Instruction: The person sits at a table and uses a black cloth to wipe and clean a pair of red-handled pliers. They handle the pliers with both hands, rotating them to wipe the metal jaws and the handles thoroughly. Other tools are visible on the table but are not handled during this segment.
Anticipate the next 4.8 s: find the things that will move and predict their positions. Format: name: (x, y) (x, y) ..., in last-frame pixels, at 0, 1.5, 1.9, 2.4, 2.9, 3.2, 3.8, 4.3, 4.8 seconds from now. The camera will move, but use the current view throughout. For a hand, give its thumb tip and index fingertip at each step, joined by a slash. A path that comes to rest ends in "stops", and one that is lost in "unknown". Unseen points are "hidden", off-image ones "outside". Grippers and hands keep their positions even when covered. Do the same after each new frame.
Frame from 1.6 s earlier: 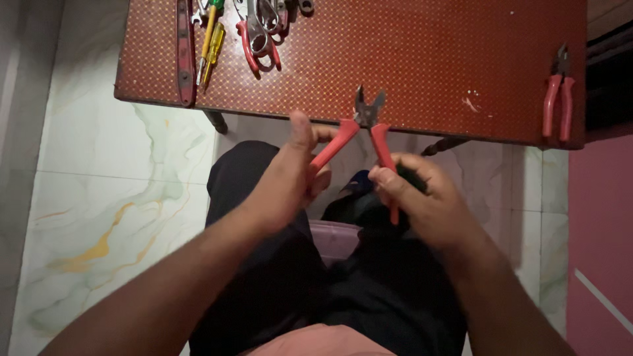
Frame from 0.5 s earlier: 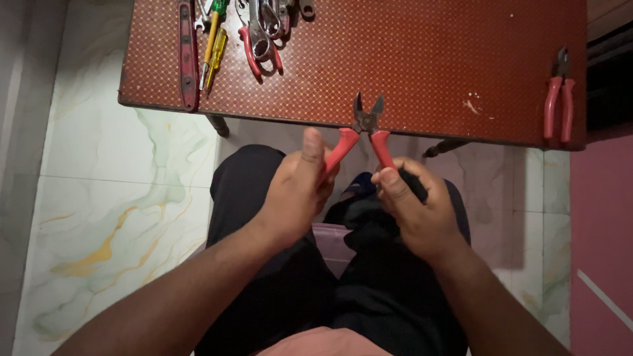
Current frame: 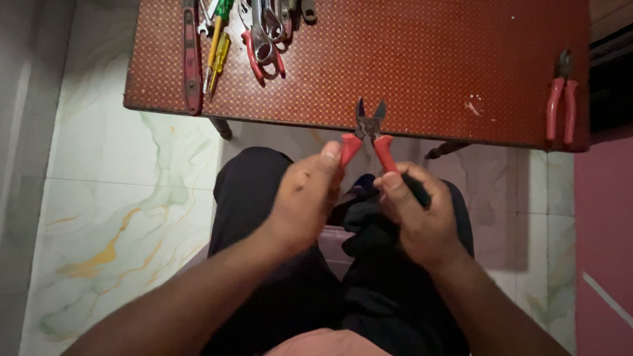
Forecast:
red-handled diagonal cutting pliers: (367, 137) (379, 158) (381, 159) (354, 172) (333, 164) (357, 190) (355, 187) (349, 203) (360, 206)
black cloth: (416, 191) (351, 226) (357, 221) (371, 211) (384, 202) (388, 189) (382, 203) (356, 222) (391, 240)
left hand: (331, 144)/(331, 189) (316, 142)/(344, 142) (335, 152)/(324, 159) (372, 187)/(377, 179) (342, 180)/(350, 160) (362, 208)/(372, 210) (376, 229)/(380, 200) (373, 227)/(371, 200) (372, 239)/(365, 217)
right hand: (391, 175)/(377, 186) (384, 178)/(349, 165) (398, 177)/(355, 153) (354, 198)/(341, 218) (404, 184)/(402, 166) (373, 180)/(377, 164) (374, 203)/(366, 189) (355, 213)/(349, 202) (377, 193)/(372, 185)

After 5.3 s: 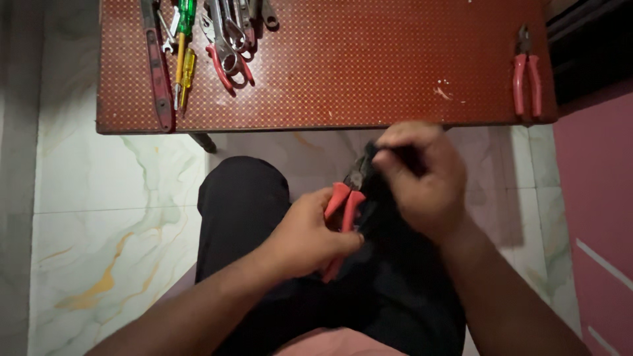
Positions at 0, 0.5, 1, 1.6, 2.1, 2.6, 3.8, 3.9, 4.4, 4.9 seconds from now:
red-handled diagonal cutting pliers: (345, 201) (345, 204) (335, 184) (298, 158) (303, 154) (330, 153) (534, 67) (525, 68) (514, 73) (501, 87)
black cloth: (386, 173) (380, 173) (367, 174) (324, 164) (317, 173) (302, 141) (377, 100) (380, 100) (359, 124) (331, 120)
left hand: (356, 240)/(349, 217) (353, 245)/(357, 215) (354, 228)/(350, 172) (317, 165)/(320, 155) (307, 160)/(324, 153) (315, 163)/(331, 144) (390, 107)/(388, 91) (394, 107)/(393, 91) (368, 124)/(367, 110) (335, 125)/(334, 109)
right hand: (374, 154)/(390, 137) (361, 157)/(377, 152) (370, 151)/(379, 143) (315, 206)/(340, 159) (317, 214)/(331, 162) (337, 204)/(344, 155) (509, 99)/(550, 69) (505, 100)/(549, 63) (505, 99)/(521, 90) (501, 97)/(518, 90)

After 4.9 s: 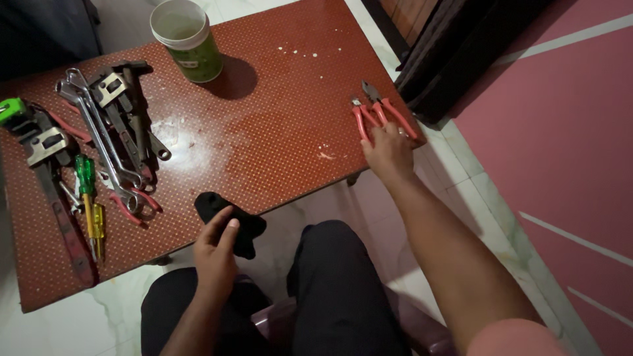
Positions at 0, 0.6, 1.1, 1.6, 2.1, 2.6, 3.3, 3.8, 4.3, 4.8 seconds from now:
black cloth: (230, 221) (219, 221) (176, 234) (125, 243) (61, 266) (42, 284) (25, 292) (16, 293) (17, 288) (21, 286)
long silver ring spanner: (102, 140) (102, 140) (102, 140) (102, 140) (102, 140) (102, 140) (56, 185) (46, 184) (39, 180) (42, 173)
left hand: (233, 224)/(232, 210) (219, 222)/(216, 210) (178, 236)/(177, 222) (138, 242)/(139, 231) (89, 266)/(93, 250) (48, 271)/(54, 253) (17, 278)/(29, 261) (13, 277)/(27, 259) (15, 277)/(32, 257) (18, 275)/(36, 256)
right hand: (363, 143)/(373, 133) (363, 141)/(385, 120) (370, 161)/(396, 133) (241, 203)/(253, 181) (148, 233)/(162, 216) (141, 225)/(157, 205) (104, 250)/(125, 219) (105, 238)/(121, 215) (97, 229)/(116, 215) (104, 202)/(115, 199)

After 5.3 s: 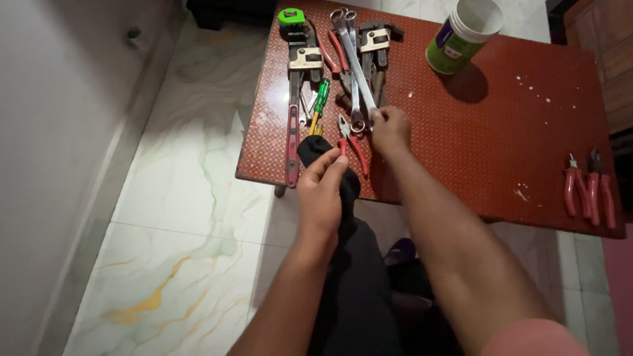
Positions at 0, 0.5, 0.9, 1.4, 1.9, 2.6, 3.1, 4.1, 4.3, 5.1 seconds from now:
black cloth: (326, 166) (328, 164) (327, 161) (326, 163) (327, 162) (322, 172) (322, 164) (434, 235) (448, 256) (476, 266)
long silver ring spanner: (357, 69) (359, 57) (374, 60) (367, 62) (367, 60) (367, 77) stops
red-handled combination pliers: (349, 141) (349, 141) (349, 141) (349, 141) (349, 141) (350, 140) (348, 151) (409, 197) (426, 221) (437, 236)
left hand: (341, 158)/(342, 149) (341, 159)/(344, 151) (339, 157)/(342, 149) (337, 156)/(338, 148) (335, 156)/(337, 147) (331, 154)/(329, 146) (338, 147)/(333, 137) (446, 215)/(436, 231) (462, 232)/(435, 253) (462, 233)/(444, 266)
right hand: (375, 112)/(378, 116) (382, 105)/(376, 109) (386, 105)/(381, 108) (373, 109)/(370, 112) (369, 115)/(370, 114) (345, 165)/(359, 156) (375, 172)/(364, 178) (441, 225)/(434, 205) (455, 226)/(443, 223) (499, 229)/(474, 225)

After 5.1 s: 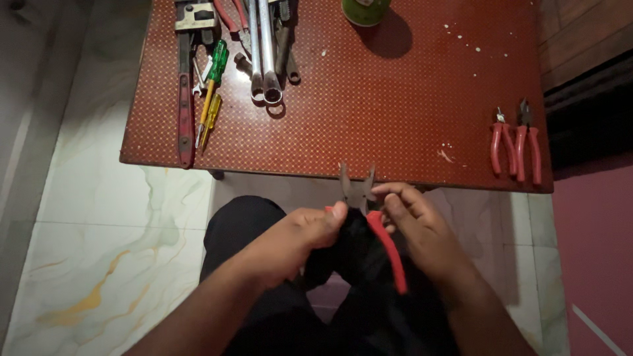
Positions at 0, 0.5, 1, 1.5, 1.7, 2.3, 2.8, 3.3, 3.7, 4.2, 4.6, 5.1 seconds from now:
black cloth: (354, 242) (367, 201) (412, 199) (459, 202) (457, 204) (407, 204) (391, 206) (378, 211) (391, 199) (395, 197) (404, 202) (415, 200)
red-handled combination pliers: (358, 207) (333, 192) (356, 201) (353, 207) (348, 205) (362, 229) (364, 238) (351, 233) (358, 233) stops
left hand: (338, 206)/(322, 246) (324, 202)/(332, 203) (350, 223)/(356, 219) (343, 222)/(353, 221) (341, 221)/(342, 234) (337, 240)/(337, 259) (362, 246)/(339, 232) (352, 231)/(339, 219) (354, 232)/(341, 235) (355, 232)/(351, 240) (353, 227)/(351, 240) (352, 235)/(348, 243)
right hand: (389, 196)/(370, 193) (404, 176)/(381, 181) (441, 168)/(417, 167) (496, 167)/(443, 148) (498, 176)/(443, 163) (426, 186)/(383, 165) (370, 206)/(368, 188) (361, 216)/(363, 187) (370, 198)/(367, 186) (380, 193)/(370, 188) (413, 180)/(379, 176) (410, 191)/(394, 164)

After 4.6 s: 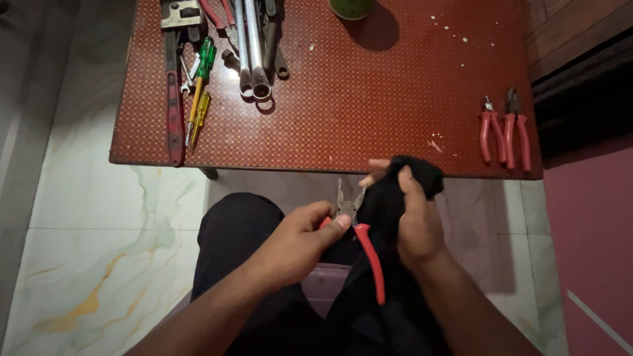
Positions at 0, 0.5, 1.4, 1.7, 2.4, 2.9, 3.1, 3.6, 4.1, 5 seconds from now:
black cloth: (398, 193) (407, 189) (361, 228) (356, 208) (380, 198) (359, 204) (362, 218) (363, 200) (358, 221) (408, 187)
red-handled combination pliers: (347, 218) (348, 223) (352, 248) (352, 242) (351, 238) (351, 241) (351, 246) (351, 239) (351, 246) (358, 237)
left hand: (348, 218)/(346, 231) (347, 226)/(343, 235) (353, 247)/(346, 247) (349, 245)/(342, 247) (350, 241)/(343, 249) (352, 242)/(342, 243) (350, 248)/(340, 247) (351, 241)/(341, 240) (351, 244)/(349, 243) (354, 234)/(346, 253)
right hand: (406, 171)/(373, 168) (402, 181)/(386, 155) (357, 243)/(346, 219) (350, 221)/(347, 200) (360, 204)/(355, 195) (350, 214)/(348, 193) (349, 238)/(341, 207) (347, 202)/(351, 194) (347, 231)/(344, 213) (405, 163)/(392, 171)

